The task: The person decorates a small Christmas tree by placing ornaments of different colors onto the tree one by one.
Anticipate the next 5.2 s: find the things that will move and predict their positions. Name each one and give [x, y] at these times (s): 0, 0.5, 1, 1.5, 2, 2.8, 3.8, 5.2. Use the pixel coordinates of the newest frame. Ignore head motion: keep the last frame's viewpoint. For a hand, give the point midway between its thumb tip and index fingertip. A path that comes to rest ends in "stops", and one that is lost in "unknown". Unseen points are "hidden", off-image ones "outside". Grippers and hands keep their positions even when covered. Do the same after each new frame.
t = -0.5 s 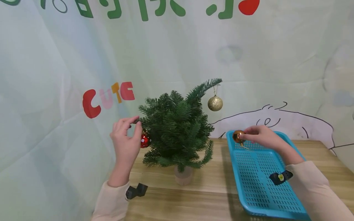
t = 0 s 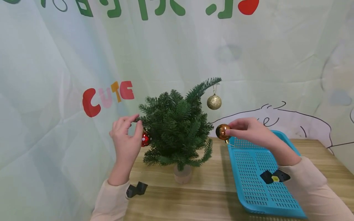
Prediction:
shiny copper-orange ball ornament: [223, 132] [211, 126] [203, 127] [195, 131] [194, 133] [192, 138] [191, 141] hidden
left hand: [134, 118] [134, 117] [146, 121] [187, 145] [187, 144] [183, 136] [180, 124] unknown
right hand: [219, 130] [206, 124] [199, 124] [191, 129] [189, 132] [186, 135] [182, 129] unknown

